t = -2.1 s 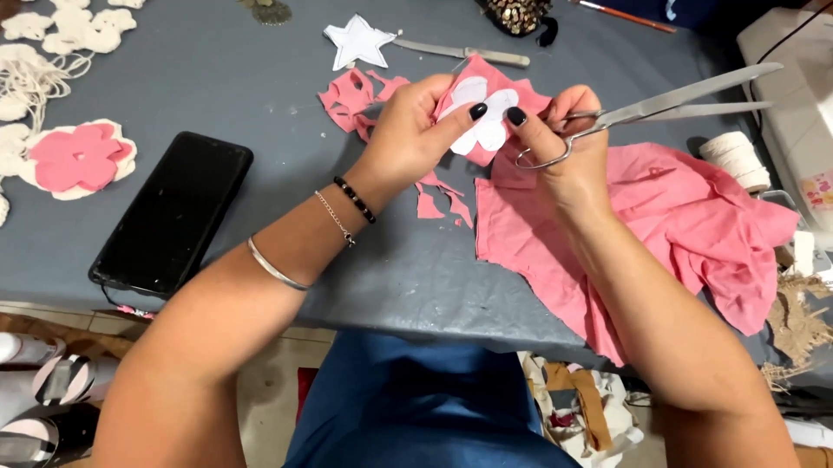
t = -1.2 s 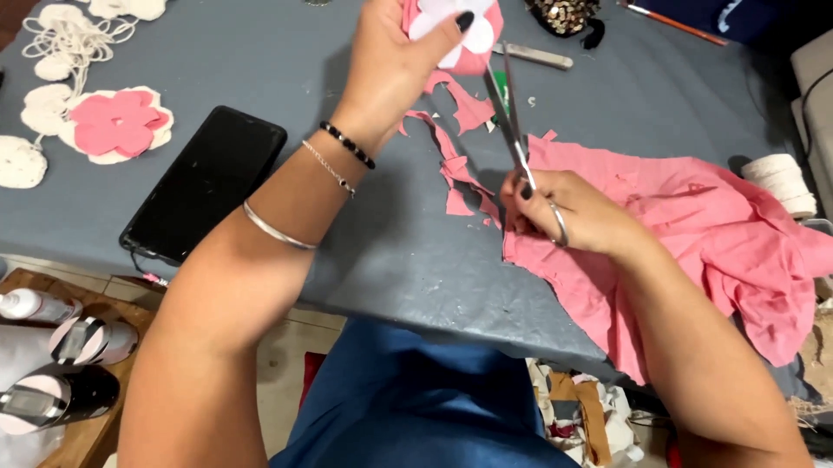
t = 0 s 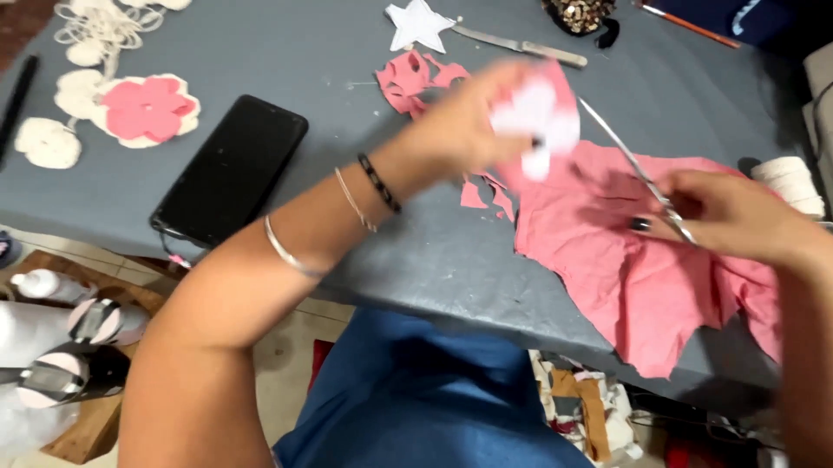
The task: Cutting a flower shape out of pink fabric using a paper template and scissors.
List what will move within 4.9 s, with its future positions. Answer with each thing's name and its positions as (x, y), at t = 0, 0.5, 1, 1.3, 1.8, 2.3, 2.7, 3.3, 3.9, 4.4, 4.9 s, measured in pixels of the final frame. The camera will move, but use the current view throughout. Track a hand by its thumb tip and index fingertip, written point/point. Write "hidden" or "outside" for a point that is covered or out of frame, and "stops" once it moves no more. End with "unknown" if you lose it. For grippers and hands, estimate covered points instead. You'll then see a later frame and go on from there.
black smartphone: (230, 170) (262, 163) (298, 202) (315, 209) (325, 213) (419, 233) stops
metal scissors: (647, 182) (628, 174) stops
white paper flower template: (536, 125) (515, 212) stops
small pink fabric piece: (541, 114) (502, 210) stops
left hand: (535, 142)/(543, 74) (291, 170)/(244, 114) (308, 297)/(240, 176) (298, 290)/(250, 217) (297, 290)/(252, 224) (344, 273)/(307, 191) (391, 298)/(371, 234) (397, 304)/(381, 256) (416, 311)/(398, 249) (420, 309)/(379, 238) (417, 315)/(386, 252)
right hand: (644, 228)/(672, 223) (588, 244)/(588, 213) (405, 303)/(386, 249) (382, 297)/(378, 236) (341, 142)/(330, 90) (372, 310)/(387, 197) (421, 299)/(446, 232) (450, 314)/(466, 265) (425, 302)/(449, 245) (435, 340)/(470, 255) (459, 342)/(501, 276)

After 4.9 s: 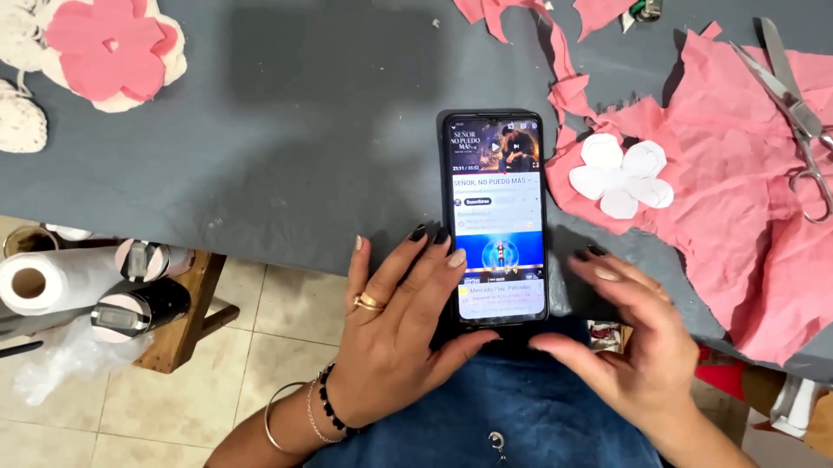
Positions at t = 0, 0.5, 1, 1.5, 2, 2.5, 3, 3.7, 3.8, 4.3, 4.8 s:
black smartphone: (496, 218) (496, 213) (497, 213) (498, 214) (506, 219) (515, 219) stops
left hand: (496, 331)/(459, 263) (469, 337)/(448, 312) (466, 329)/(461, 316) (460, 330)/(457, 328) (453, 336)/(450, 332) (453, 337)/(449, 331) (454, 336)/(448, 334) (454, 336)/(455, 323) stops
right hand: (539, 346)/(604, 282) (580, 404)/(592, 344) (567, 430)/(543, 350) (643, 463)/(601, 359) (608, 440)/(585, 342) outside/(560, 356) (662, 460)/(614, 336) (639, 419)/(597, 310) (640, 427)/(597, 306) (639, 424)/(595, 299) (625, 416)/(572, 300)

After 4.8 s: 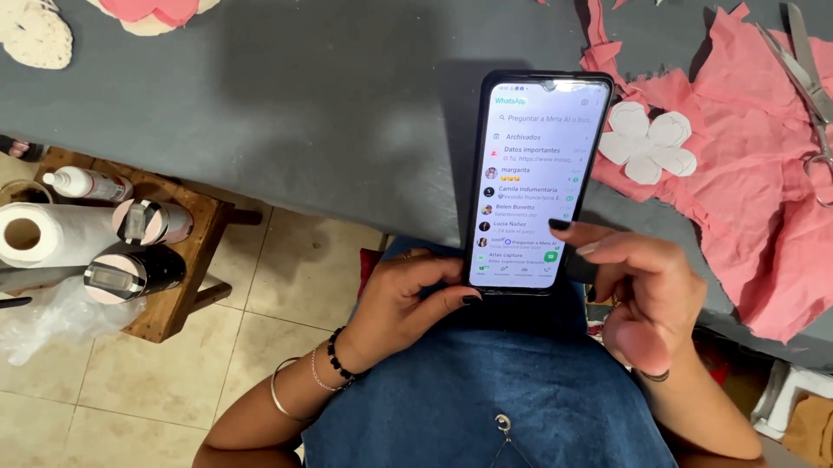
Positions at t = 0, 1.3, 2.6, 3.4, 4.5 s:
right hand: (658, 357)/(600, 255) (645, 317)/(584, 225) (639, 327)/(582, 225) (704, 423)/(594, 307) (665, 322)/(598, 198)

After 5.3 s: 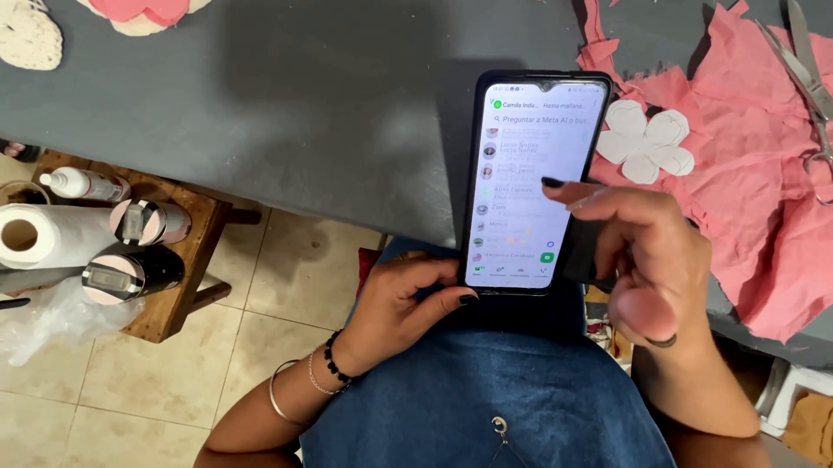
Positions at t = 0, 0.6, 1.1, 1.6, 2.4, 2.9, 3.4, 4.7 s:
right hand: (665, 328)/(590, 211) (706, 388)/(619, 258) (687, 376)/(606, 262) (655, 304)/(587, 206) (659, 350)/(574, 251) (692, 370)/(606, 238) (667, 337)/(583, 229) (663, 319)/(572, 213)

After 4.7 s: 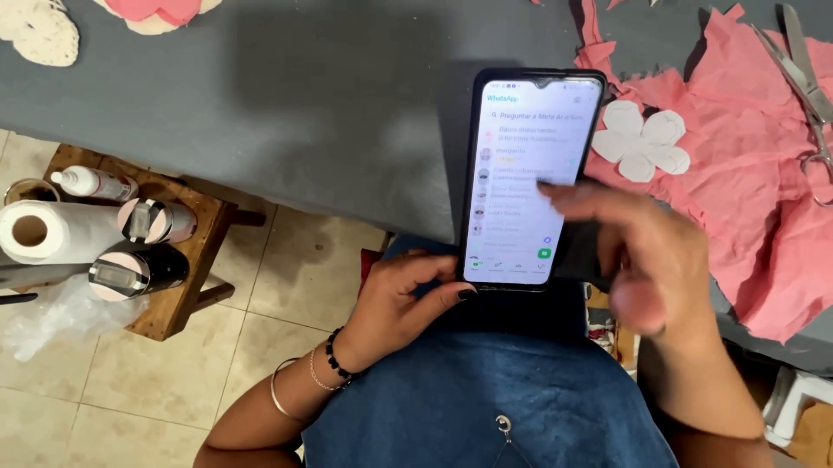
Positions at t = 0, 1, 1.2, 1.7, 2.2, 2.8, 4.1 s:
left hand: (467, 288)/(471, 281) (469, 288)/(460, 293) (468, 288)/(455, 295) (467, 286)/(454, 294) (468, 290)/(479, 258) (460, 300)/(476, 262) (448, 304)/(463, 268)
right hand: (654, 308)/(569, 208) (655, 327)/(578, 222) (650, 307)/(576, 204) (654, 345)/(572, 243) (702, 382)/(606, 246) (653, 355)/(572, 231) outside/(587, 335)

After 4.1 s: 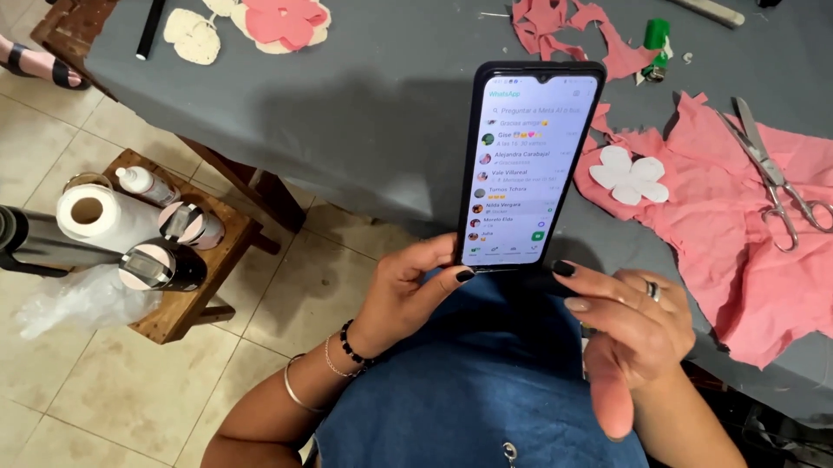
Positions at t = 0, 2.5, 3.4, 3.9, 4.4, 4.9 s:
white paper flower template: (629, 177) (634, 157) (711, 119) (526, 182) (537, 174) (527, 165)
small pink fabric piece: (614, 182) (616, 159) (715, 96) (537, 182) (530, 170) (528, 167)
left hand: (466, 271)/(481, 244) (470, 42)/(488, 2) (756, 74)/(711, 106) (535, 164)/(563, 107) (504, 182)/(525, 176) (508, 183)/(519, 173)
right hand: (618, 434)/(581, 303) (645, 199)/(620, 175) (774, 165)/(758, 152) (646, 185)/(647, 163) (585, 200)/(573, 189) (586, 196)/(568, 193)

